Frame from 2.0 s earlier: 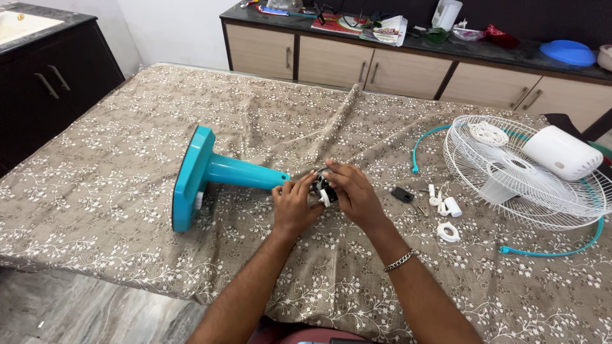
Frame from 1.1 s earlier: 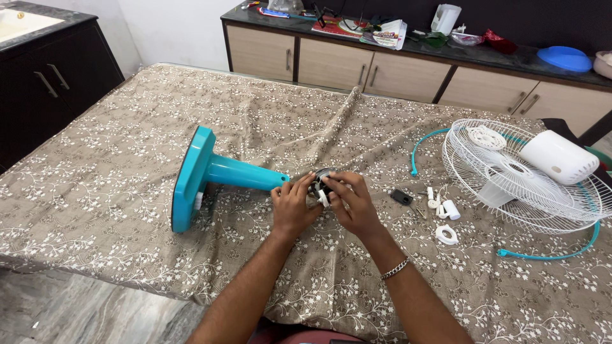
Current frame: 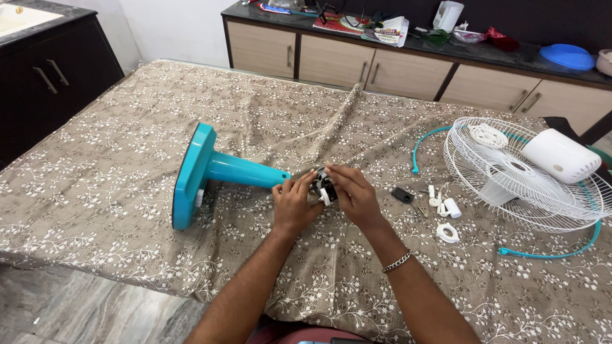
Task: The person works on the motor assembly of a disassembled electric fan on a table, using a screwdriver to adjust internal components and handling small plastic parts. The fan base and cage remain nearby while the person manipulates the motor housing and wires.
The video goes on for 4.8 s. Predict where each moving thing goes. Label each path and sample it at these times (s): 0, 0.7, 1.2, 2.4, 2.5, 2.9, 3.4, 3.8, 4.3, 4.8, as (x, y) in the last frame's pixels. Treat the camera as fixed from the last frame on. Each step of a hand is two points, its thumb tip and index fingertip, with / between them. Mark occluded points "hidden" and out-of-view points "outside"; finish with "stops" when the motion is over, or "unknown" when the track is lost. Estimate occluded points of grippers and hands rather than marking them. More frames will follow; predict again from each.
right hand: (333, 181)/(326, 170) (320, 192)/(319, 178) (329, 193)/(324, 183) (325, 189)/(320, 177) stops

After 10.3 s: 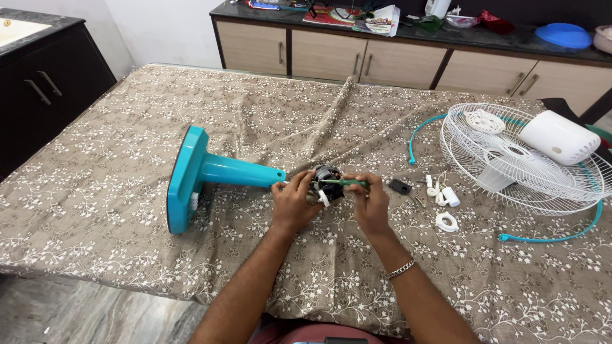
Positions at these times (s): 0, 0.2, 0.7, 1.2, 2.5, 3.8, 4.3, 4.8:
green-handled screwdriver: (346, 182) (341, 185) (329, 193) (330, 192) (344, 200) stops
right hand: (353, 184)/(356, 179) (342, 190)/(351, 181) (328, 208)/(337, 196) (328, 209)/(338, 199) (344, 208)/(352, 201) (343, 201)/(350, 197) (341, 197)/(351, 208) (348, 199)/(347, 216)

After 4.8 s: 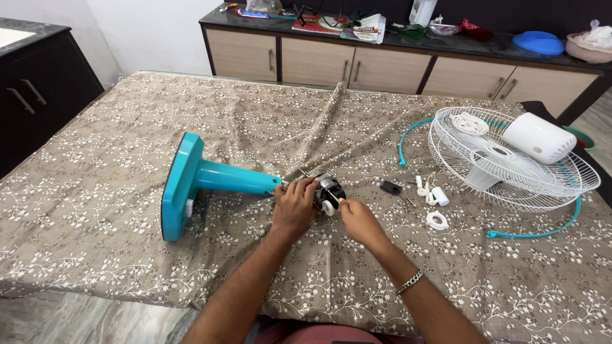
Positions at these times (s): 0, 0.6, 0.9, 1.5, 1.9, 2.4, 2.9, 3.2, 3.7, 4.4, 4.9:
fan motor assembly: (329, 192) (328, 192) (329, 194) (330, 196) (324, 200) (320, 199) (320, 194) (315, 195) (313, 196) (322, 193) (322, 190)
green-handled screwdriver: (336, 199) (373, 200) (392, 200) (395, 209) (397, 215) stops
left hand: (316, 207)/(314, 180) (313, 208)/(314, 180) (315, 206)/(318, 180) (311, 200)/(325, 181) (309, 197)/(322, 181) (245, 185)/(223, 186) (243, 171)/(226, 172) (264, 185)/(258, 197) (308, 215)/(309, 186) (305, 210)/(305, 185) (306, 210)/(303, 184)
right hand: (342, 201)/(341, 218) (364, 203)/(356, 210) (394, 213)/(399, 204) (349, 220)/(354, 170) (332, 226)/(324, 175) (331, 221)/(311, 181) (319, 214)/(317, 185) (310, 213)/(315, 183) (312, 218)/(314, 182) (382, 196)/(388, 194) (395, 190)/(402, 180)

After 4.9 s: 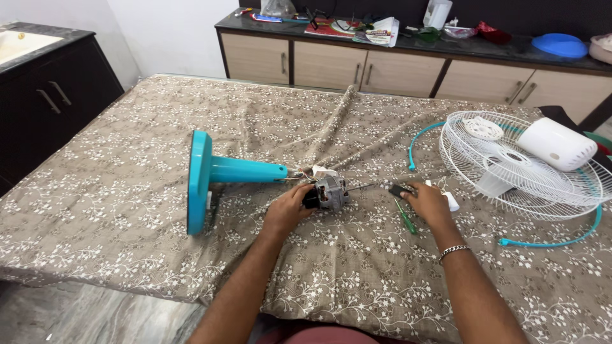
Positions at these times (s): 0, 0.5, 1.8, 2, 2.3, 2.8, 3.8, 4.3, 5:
fan motor assembly: (328, 193) (327, 194) (315, 200) (314, 202) (313, 202) (318, 199) (325, 196) stops
small black plastic cover: (399, 191) (380, 173) hidden hidden hidden (309, 196) stops
left hand: (313, 213)/(310, 186) (313, 213)/(311, 186) (312, 214)/(310, 188) (312, 213)/(309, 187) (312, 214)/(310, 186) (313, 205)/(310, 186) (312, 205)/(313, 193) (310, 206)/(309, 190) (296, 196)/(296, 188)
right hand: (403, 195)/(410, 185) (382, 183)/(383, 176) (318, 197)/(312, 190) (320, 196)/(309, 193) (318, 198)/(309, 196) (320, 192)/(325, 177) (327, 221)/(329, 189) (328, 221)/(330, 185) (326, 221)/(336, 191)

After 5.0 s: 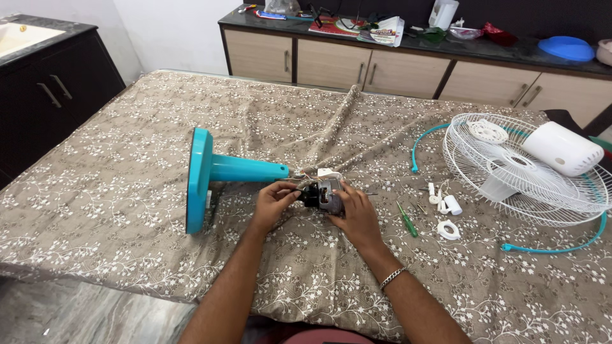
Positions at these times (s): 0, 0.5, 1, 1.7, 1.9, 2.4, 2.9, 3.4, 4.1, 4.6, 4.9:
left hand: (296, 196)/(296, 187) (304, 201)/(305, 193) (303, 198)/(301, 194) (300, 196)/(299, 188) (304, 203)/(301, 196) (308, 203)/(308, 188) (308, 203)/(310, 186) (308, 206)/(305, 186) (312, 206)/(312, 188) (313, 204)/(313, 189) (311, 203)/(313, 193)
right hand: (326, 222)/(337, 191) (326, 221)/(336, 192) (327, 221)/(331, 190) (328, 221)/(333, 189) (328, 220)/(333, 188) (328, 220)/(333, 188) (328, 220)/(334, 189) (329, 220)/(331, 188) (329, 219)/(332, 188) (331, 217)/(333, 188) (337, 211)/(334, 187)

